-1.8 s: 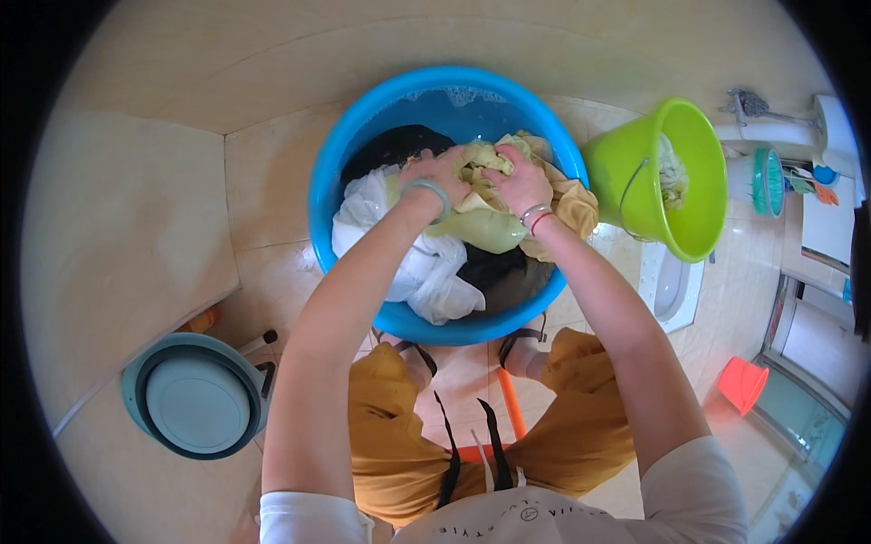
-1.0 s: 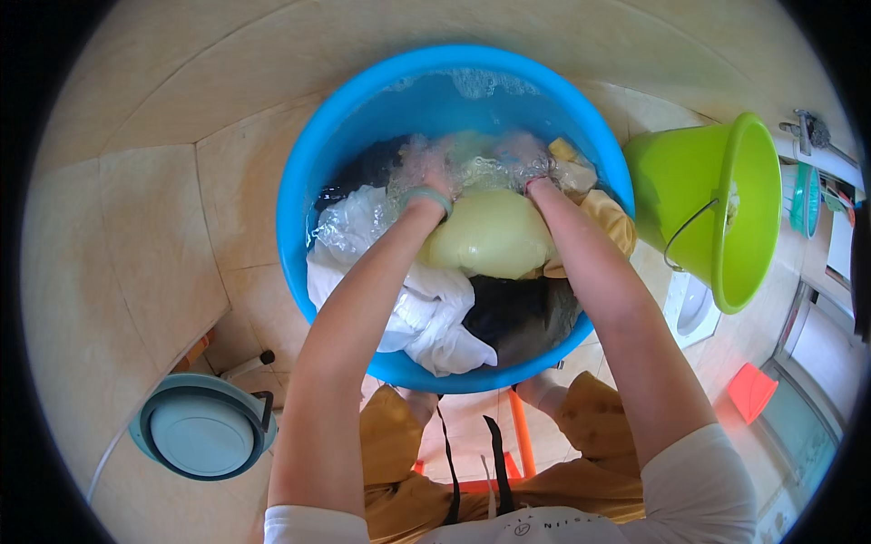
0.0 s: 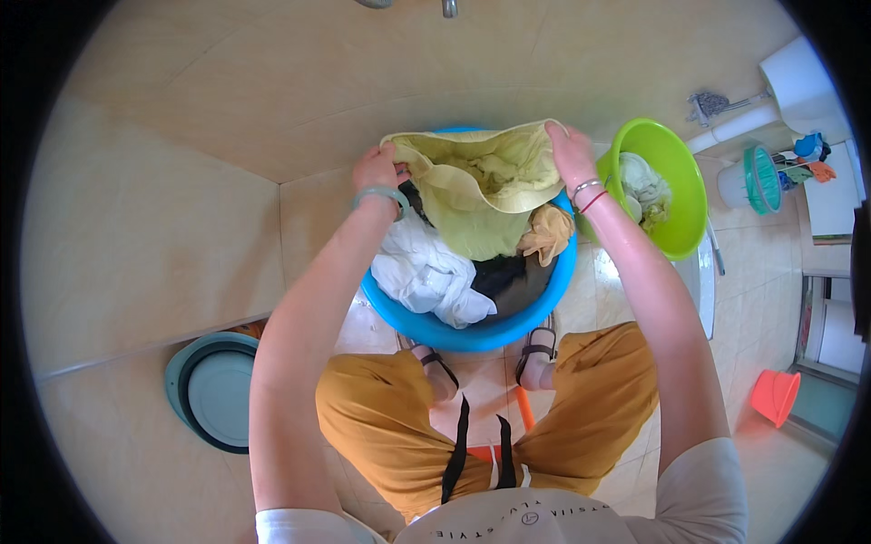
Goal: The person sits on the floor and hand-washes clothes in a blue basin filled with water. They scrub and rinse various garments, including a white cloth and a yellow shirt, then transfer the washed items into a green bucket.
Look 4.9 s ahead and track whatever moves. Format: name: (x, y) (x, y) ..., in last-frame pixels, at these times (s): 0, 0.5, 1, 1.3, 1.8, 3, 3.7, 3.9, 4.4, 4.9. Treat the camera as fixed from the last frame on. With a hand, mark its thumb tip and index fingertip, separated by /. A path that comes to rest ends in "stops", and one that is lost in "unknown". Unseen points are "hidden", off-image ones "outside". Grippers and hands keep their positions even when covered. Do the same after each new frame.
pale yellow-green garment: (476, 184) (491, 131) (491, 104) (491, 149) (473, 216) (479, 246) (477, 214) (481, 205) (511, 178) (479, 158)
left hand: (389, 140)/(394, 144) (320, 73)/(338, 77) outside/(338, 23) (384, 93)/(371, 69) (419, 179)/(418, 175) (470, 204)/(461, 203) (438, 177)/(440, 174) (423, 158)/(426, 155) (399, 85)/(397, 83) (331, 26)/(326, 46)
right hand: (549, 120)/(545, 134) (615, 23)/(587, 22) outside (656, 38)/(627, 37) (530, 154)/(528, 153) (488, 203)/(491, 191) (521, 166)/(519, 162) (544, 148)/(540, 143) (617, 61)/(604, 59) outside

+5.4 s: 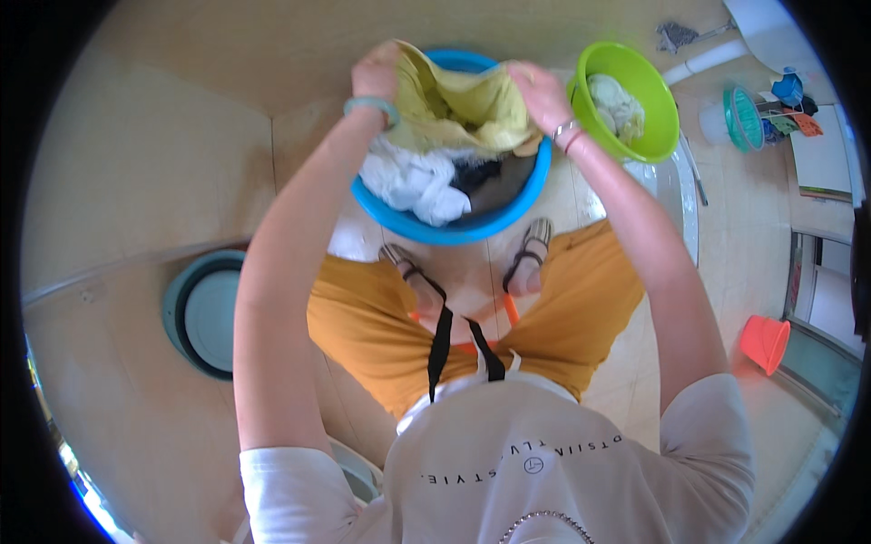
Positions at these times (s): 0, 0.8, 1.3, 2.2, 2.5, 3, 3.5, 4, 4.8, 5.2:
pale yellow-green garment: (456, 106) (456, 100) (465, 95) (418, 84) (436, 104) (466, 98) (520, 85) (509, 58) (449, 82) (450, 125)
left hand: (399, 45)/(411, 47) (414, 79)/(416, 62) (471, 126)/(469, 123) (416, 70)/(409, 68) (438, 84)/(431, 81) (434, 91)/(429, 88) (439, 150)/(424, 149) (420, 41)/(417, 26) (404, 36)/(408, 37) (447, 136)/(448, 117)
right hand: (510, 71)/(511, 67) (509, 49)/(504, 56) (488, 38)/(470, 44) (496, 51)/(461, 52) (509, 50)/(476, 65) (544, 31)/(511, 26) (618, 22)/(599, 12) (621, 22)/(601, 19) (501, 59)/(482, 45) (458, 140)/(460, 118)

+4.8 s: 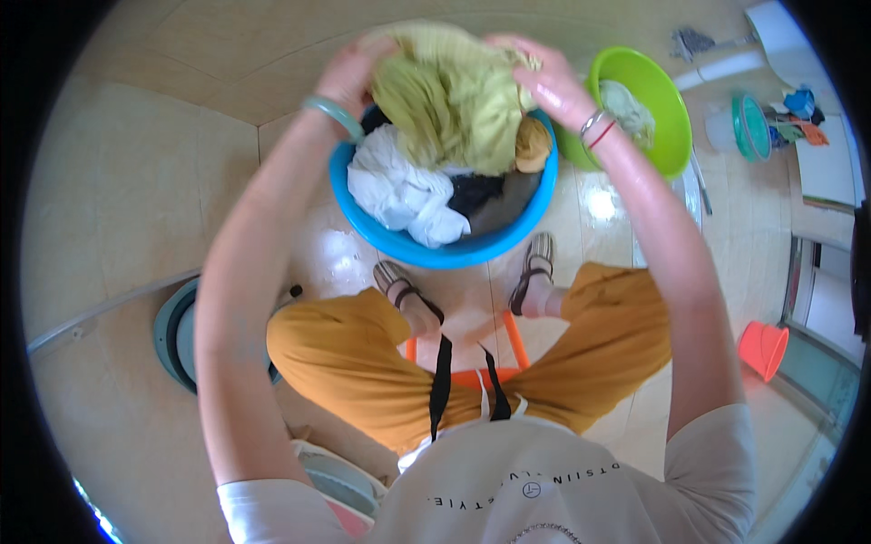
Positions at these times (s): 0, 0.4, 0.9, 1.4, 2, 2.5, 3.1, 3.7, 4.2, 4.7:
pale yellow-green garment: (449, 98) (447, 138) (446, 141) (449, 139) (446, 49) (454, 71) (499, 168) (488, 137) (454, 153) (454, 183)
left hand: (395, 41)/(399, 42) (445, 151)/(445, 129) (440, 151)/(440, 139) (439, 151)/(446, 134) (382, 5)/outside outside (408, 120)/(449, 108) (471, 145)/(490, 127) (432, 161)/(418, 135) (439, 156)/(423, 126)
right hand: (512, 71)/(490, 54) (456, 156)/(459, 130) (449, 154)/(450, 128) (453, 148)/(449, 125) outside (454, 41)/outside (551, 229)/(560, 192) (513, 121)/(507, 112) (482, 99)/(476, 83) (443, 140)/(450, 118)

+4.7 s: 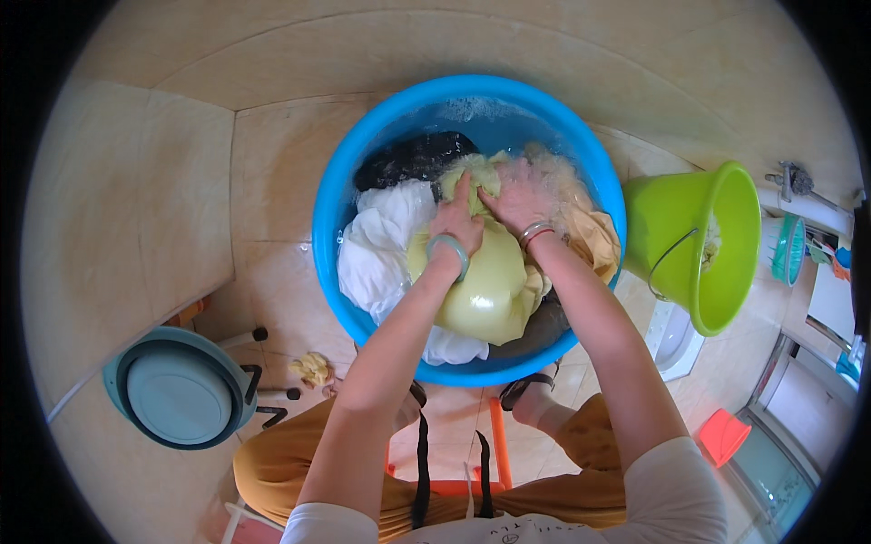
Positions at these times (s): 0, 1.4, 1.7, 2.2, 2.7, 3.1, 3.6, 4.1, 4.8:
pale yellow-green garment: (483, 258) (492, 269) (491, 246) (488, 247) (527, 243) (506, 283) (484, 264) (520, 240) (480, 198)
left hand: (474, 218)/(463, 170) (480, 206)/(488, 191) (478, 186)/(466, 155) (475, 160)/(491, 161) (508, 167)/(534, 196) (476, 183)/(493, 189) (455, 203)/(433, 194) (413, 209)/(437, 191) (484, 230)/(505, 190)
right hand: (484, 195)/(500, 166) (494, 199)/(511, 186) (499, 193)/(509, 156) (496, 197)/(490, 191) (449, 292)/(464, 275) (495, 238)/(511, 242) (540, 253)/(554, 192) (583, 237)/(587, 217) (517, 228)/(511, 185)

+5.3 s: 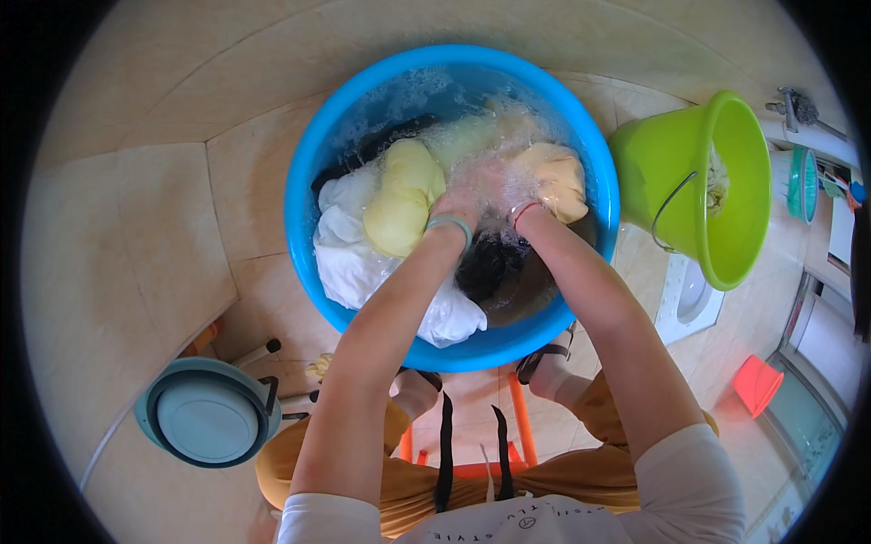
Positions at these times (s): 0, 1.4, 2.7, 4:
pale yellow-green garment: (429, 177) (497, 219) (514, 311) (499, 312)
left hand: (466, 201)/(464, 184) (469, 218)/(470, 175) (520, 303)/(554, 235) (554, 334)/(543, 232)
right hand: (474, 182)/(475, 172) (498, 268)/(539, 167) (614, 306)/(549, 34) (510, 283)/(487, 102)

